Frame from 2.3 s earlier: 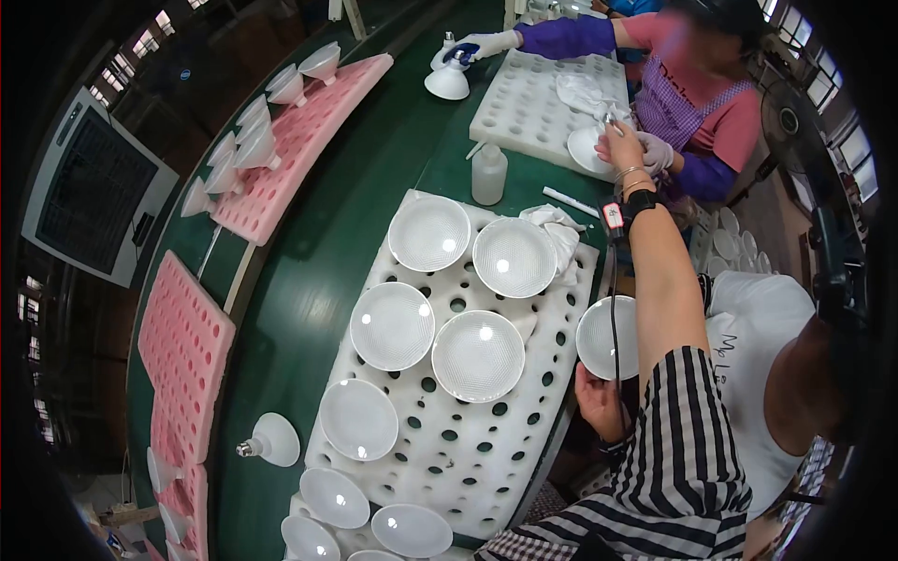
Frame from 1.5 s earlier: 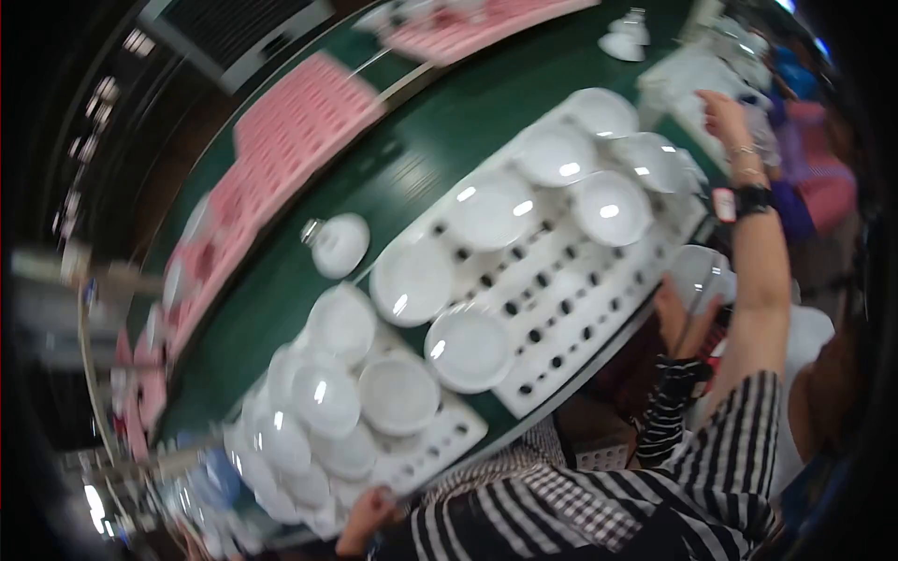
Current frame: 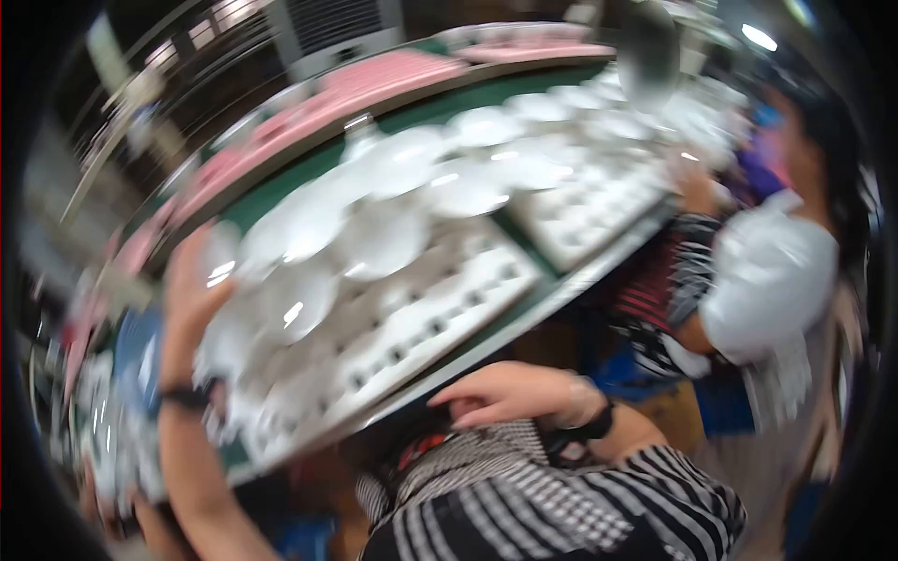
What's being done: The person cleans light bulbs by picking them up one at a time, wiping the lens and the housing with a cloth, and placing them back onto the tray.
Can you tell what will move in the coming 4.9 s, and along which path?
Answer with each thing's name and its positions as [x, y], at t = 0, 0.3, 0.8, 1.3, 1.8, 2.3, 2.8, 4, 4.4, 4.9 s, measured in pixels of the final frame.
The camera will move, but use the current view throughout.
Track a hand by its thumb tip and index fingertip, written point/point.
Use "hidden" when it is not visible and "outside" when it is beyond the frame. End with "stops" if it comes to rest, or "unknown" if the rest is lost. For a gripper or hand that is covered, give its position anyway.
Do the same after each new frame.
white light bulb: [217, 258] [353, 434] [396, 446] [406, 373] [401, 361] [412, 368] [423, 383] [408, 377] [400, 391] [409, 398]
small white wiping pad: hidden hidden [315, 406] [287, 386] [355, 412] [330, 409] [289, 362] [289, 384] stops
left hand: [228, 288]/[204, 231] [387, 468]/[352, 383] [423, 433]/[412, 389] [316, 397]/[300, 376] [394, 423]/[400, 399] [367, 420]/[365, 388] [310, 365]/[299, 343] [368, 433]/[365, 397] [355, 413]/[351, 371] [382, 464]/[348, 387]
right hand: [464, 428]/[434, 399] [458, 462]/[409, 383] [415, 449]/[400, 410] [404, 410]/[393, 363] [393, 398]/[389, 371] [385, 396]/[378, 370] [396, 395]/[388, 374] [419, 410]/[393, 335] [421, 406]/[371, 358] [411, 435]/[390, 359]

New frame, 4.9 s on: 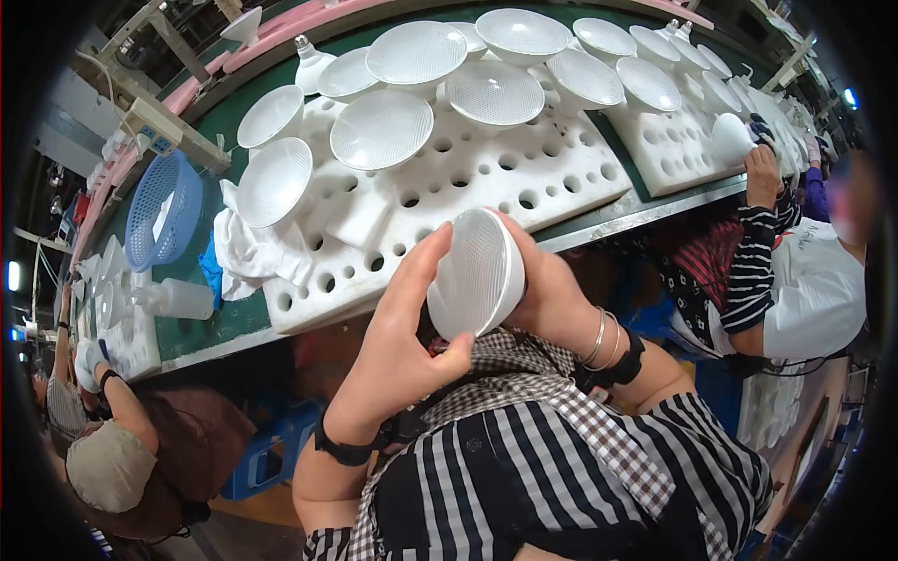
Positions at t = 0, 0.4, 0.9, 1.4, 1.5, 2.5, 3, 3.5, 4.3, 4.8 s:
white light bulb: [478, 273] [471, 278] [475, 220] [471, 223] [473, 225] [491, 232] [476, 222] [456, 234] [463, 225] [468, 218]
small white wiping pad: [358, 217] [358, 217] [358, 212] [413, 172] [429, 232] [406, 209] [484, 250] [395, 186] [386, 188] [363, 180]
left hand: [456, 337]/[444, 227] [454, 263]/[433, 179] [376, 239]/[366, 201] [430, 222]/[432, 178] [439, 272]/[453, 228] [423, 250]/[420, 209] [464, 273]/[485, 233] [414, 225]/[412, 185] [409, 227]/[410, 188] [389, 210]/[378, 171]
right hand: [482, 313]/[487, 214] [489, 277]/[470, 220] [458, 233]/[465, 189] [456, 228]/[456, 203] [458, 228]/[455, 207] [471, 232]/[455, 210] [462, 236]/[453, 219] [442, 246]/[435, 213] [444, 219]/[446, 203] [454, 226]/[444, 192]

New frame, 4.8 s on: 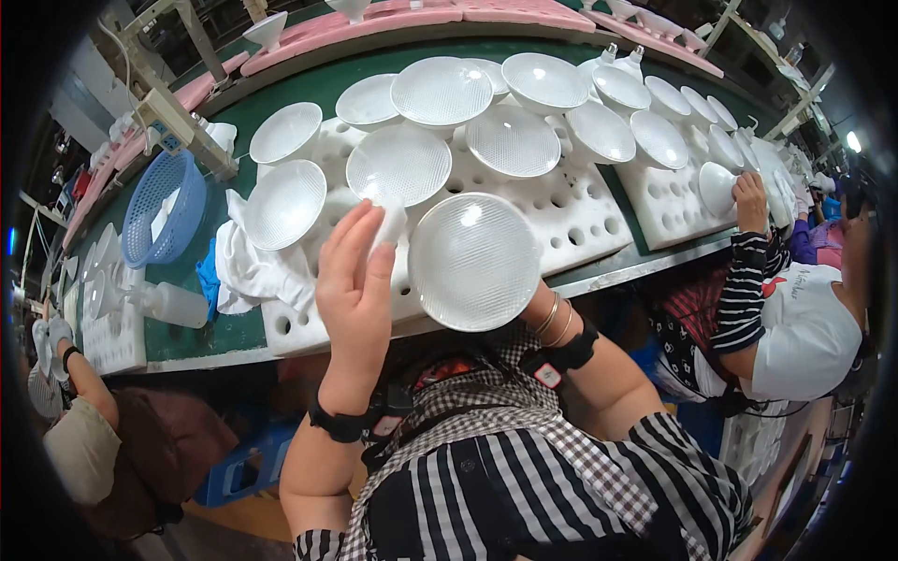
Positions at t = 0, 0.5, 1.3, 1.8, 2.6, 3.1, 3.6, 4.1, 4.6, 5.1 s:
white light bulb: [474, 262] [487, 266] [499, 265] [481, 260] [481, 260] [445, 266] [442, 269] [417, 262] [418, 266] [422, 259]
small white wiping pad: [384, 224] [431, 216] [376, 266] [351, 275] [351, 275] [351, 275] [345, 277] [374, 257] [375, 259] [394, 262]
left hand: [406, 256]/[398, 216] [445, 261]/[456, 227] [384, 279]/[378, 254] [496, 316]/[501, 286] [450, 304]/[424, 250] [424, 310]/[398, 258] [371, 287]/[357, 254] [393, 283]/[401, 248] [385, 285]/[399, 247] [411, 284]/[425, 251]
right hand: [460, 269]/[453, 234] [464, 258]/[458, 238] [488, 258]/[463, 234] [459, 266]/[453, 234] [461, 282]/[459, 244] [462, 318]/[469, 223] [480, 297]/[477, 248] [444, 280]/[445, 250] [445, 294]/[462, 269] [457, 293]/[474, 273]

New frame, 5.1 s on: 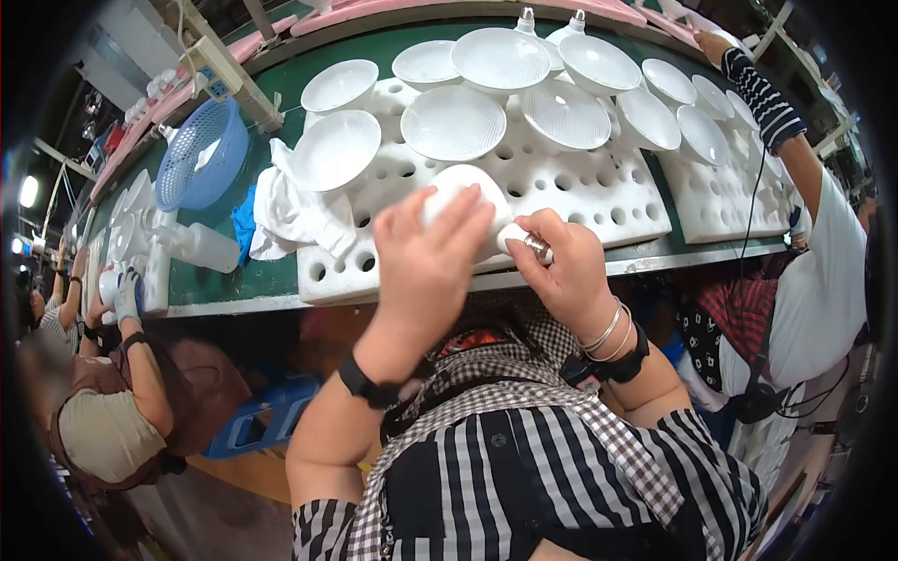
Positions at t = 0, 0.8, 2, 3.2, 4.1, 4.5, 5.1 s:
white light bulb: [474, 210] [459, 221] [485, 244] [491, 241] [502, 230] [492, 233] [514, 245]
small white wiping pad: [446, 209] [357, 207] [406, 232] [386, 203] [461, 195] [438, 187] [478, 195]
left hand: [460, 235]/[479, 202] [391, 233]/[387, 194] [432, 236]/[434, 211] [402, 197]/[394, 173] [468, 245]/[489, 206] [432, 216]/[444, 184] [458, 224]/[478, 191]
right hand: [506, 247]/[523, 231] [524, 229]/[526, 227] [502, 282]/[503, 188] [526, 281]/[511, 179] [511, 275]/[514, 161] [507, 285]/[508, 165] [590, 257]/[495, 178]

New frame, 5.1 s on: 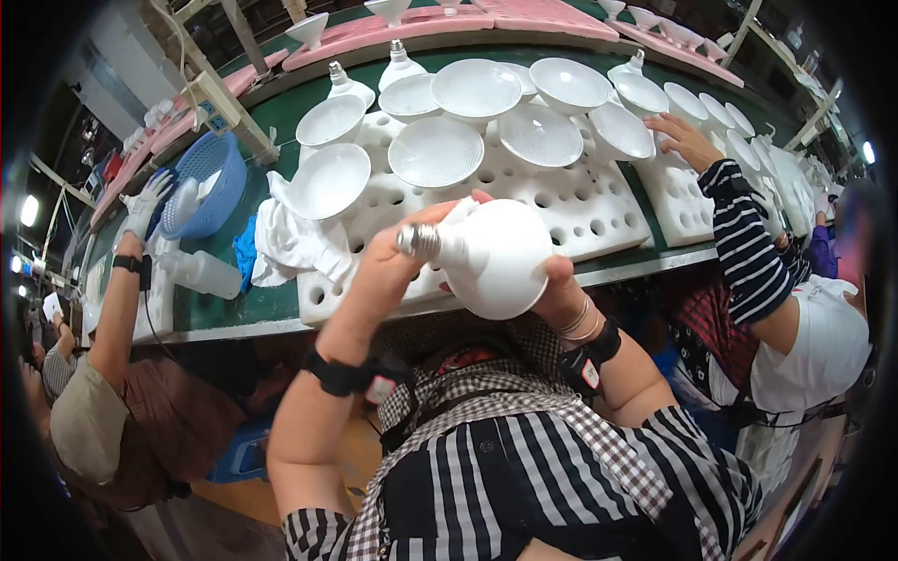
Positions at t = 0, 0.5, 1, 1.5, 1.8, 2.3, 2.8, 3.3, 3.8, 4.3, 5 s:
white light bulb: [491, 257] [482, 232] [482, 259] [495, 244] [504, 258] [493, 258] [454, 250] [494, 219] [517, 214] [514, 217] [507, 225]
small white wiping pad: [457, 215] [494, 267] [404, 228] [432, 243] [447, 207] [407, 222] [385, 224] [414, 224] [427, 235] [427, 240] [431, 241]
left hand: [441, 241]/[459, 212] [498, 297]/[517, 263] [414, 232]/[408, 195] [420, 209]/[427, 195] [450, 239]/[467, 207] [410, 227]/[412, 203] [393, 212]/[403, 200] [411, 225]/[423, 216] [432, 240]/[437, 235] [434, 245]/[433, 235] [436, 249]/[432, 237]
right hand: [557, 260]/[473, 199] [544, 223]/[483, 214] [543, 212]/[464, 224] [513, 283]/[530, 189] [554, 218]/[484, 219] [545, 216]/[481, 222] [471, 301]/[522, 174] [534, 219]/[510, 177] [564, 199]/[521, 196] [564, 201]/[517, 194] [561, 208]/[510, 192]

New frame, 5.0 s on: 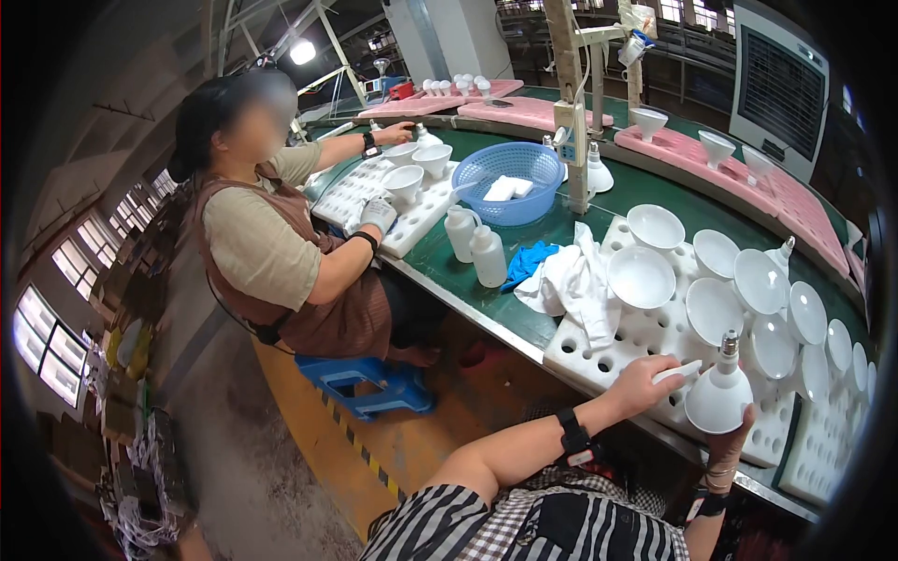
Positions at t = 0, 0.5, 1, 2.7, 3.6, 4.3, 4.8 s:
white light bulb: [718, 394] [718, 395] [718, 395] hidden [724, 405] [754, 437] [742, 427]
small white wiping pad: [678, 372] [676, 374] [677, 375] [677, 377] [679, 400] [656, 408] [668, 423]
left hand: [679, 380]/[677, 369] [679, 381]/[678, 371] [678, 383]/[677, 371] [678, 384]/[677, 375] [674, 412]/[680, 387] [642, 417]/[665, 404] [651, 435]/[677, 420]

